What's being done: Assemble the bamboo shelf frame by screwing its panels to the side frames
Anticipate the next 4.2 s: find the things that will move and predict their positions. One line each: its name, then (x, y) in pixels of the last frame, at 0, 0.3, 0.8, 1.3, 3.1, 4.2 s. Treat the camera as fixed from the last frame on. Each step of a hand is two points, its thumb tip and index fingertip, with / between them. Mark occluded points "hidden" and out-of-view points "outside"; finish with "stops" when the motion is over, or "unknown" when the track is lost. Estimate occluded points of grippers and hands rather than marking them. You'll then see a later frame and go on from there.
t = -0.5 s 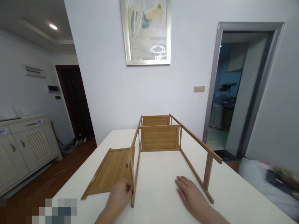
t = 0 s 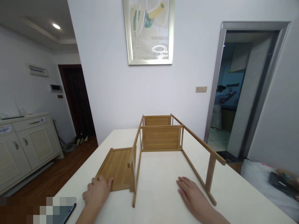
loose bamboo shelf panel: (116, 168) (115, 169) (123, 167) (122, 166) (189, 158) (187, 155)
partly assembled bamboo shelf frame: (162, 138) (161, 138) (163, 138) (163, 138) (163, 138) (156, 134)
left hand: (109, 177)/(102, 180) (105, 177)/(99, 180) (102, 176)/(97, 173) (106, 169)/(106, 167) (169, 174)/(166, 165) (148, 183)/(143, 185)

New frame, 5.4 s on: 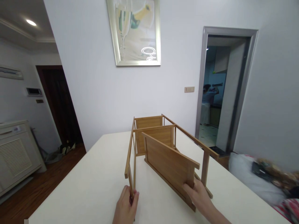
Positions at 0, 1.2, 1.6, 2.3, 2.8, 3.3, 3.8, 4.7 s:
loose bamboo shelf panel: (169, 167) (168, 168) (164, 171) (161, 175) (161, 179) (162, 177) (162, 178) (168, 200)
left hand: (137, 190)/(136, 195) (128, 189)/(129, 187) (131, 192)/(129, 180) (132, 197)/(132, 189) (132, 197)/(132, 190) (136, 197)/(133, 189) (136, 194)/(135, 186) (136, 196)/(133, 192)
right hand: (185, 184)/(188, 189) (188, 190)/(187, 186) (191, 190)/(188, 186) (191, 188)/(190, 182) (185, 179)/(188, 176) (189, 178)/(188, 174) (190, 178)/(188, 174) (197, 181)/(193, 182)

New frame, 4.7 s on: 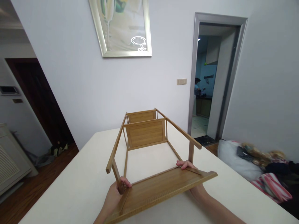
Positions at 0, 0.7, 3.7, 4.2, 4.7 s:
loose bamboo shelf panel: (161, 190) (157, 173) (189, 166) (163, 168) (157, 165)
left hand: (131, 190)/(128, 186) (131, 188)/(127, 183) (145, 166)/(149, 163) (131, 167)/(134, 163) (127, 172)/(129, 170)

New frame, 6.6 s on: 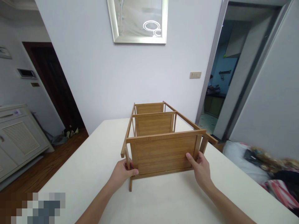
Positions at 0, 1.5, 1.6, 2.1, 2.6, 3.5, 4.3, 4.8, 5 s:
loose bamboo shelf panel: (164, 154) (153, 157) (153, 158) (153, 157) (153, 155) (153, 185) (152, 183) stops
left hand: (139, 171)/(133, 167) (131, 168)/(127, 165) (131, 168)/(127, 166) (132, 168)/(127, 167) (133, 168)/(128, 167) (124, 214)/(120, 200) (125, 210)/(120, 198) stops
right hand: (187, 152)/(190, 150) (186, 164)/(189, 172) (185, 167)/(187, 174) (183, 179)/(181, 181) (188, 167)/(194, 170) (202, 200)/(203, 199) (215, 212)/(217, 209) outside outside

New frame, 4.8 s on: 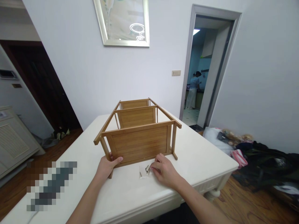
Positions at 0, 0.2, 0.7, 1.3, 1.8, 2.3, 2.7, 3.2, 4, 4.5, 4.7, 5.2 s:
small metal screw: (148, 167) (148, 167) (149, 168) (154, 164) (182, 145) (183, 129) (181, 125) (181, 124) (180, 124) hidden hidden hidden
right hand: (154, 167)/(152, 170) (152, 169)/(149, 171) (154, 170)/(150, 171) (159, 162)/(156, 165) (178, 141)/(176, 142) (186, 123)/(185, 122) (182, 120)/(182, 120) (181, 120)/(181, 120) (182, 121)/(180, 122) (176, 125)/(174, 117) (175, 125)/(171, 118) (176, 123)/(175, 119)

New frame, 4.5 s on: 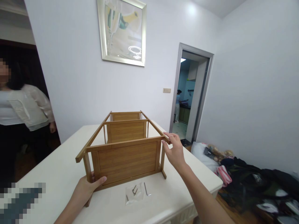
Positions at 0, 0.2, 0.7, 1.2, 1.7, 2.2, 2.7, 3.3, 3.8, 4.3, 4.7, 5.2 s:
left hand: (106, 175)/(103, 174) (106, 175)/(102, 174) (106, 175)/(102, 174) (106, 175)/(102, 174) (105, 174)/(99, 172) (126, 176)/(120, 175) (162, 141)/(161, 138) stops
right hand: (164, 140)/(163, 133) (164, 140)/(160, 133) (165, 139)/(163, 134) (165, 140)/(164, 134) (165, 140)/(160, 136) (166, 141)/(160, 136) (166, 141)/(163, 139) (174, 140)/(167, 138) (169, 138)/(168, 136) (171, 138)/(170, 136) stops

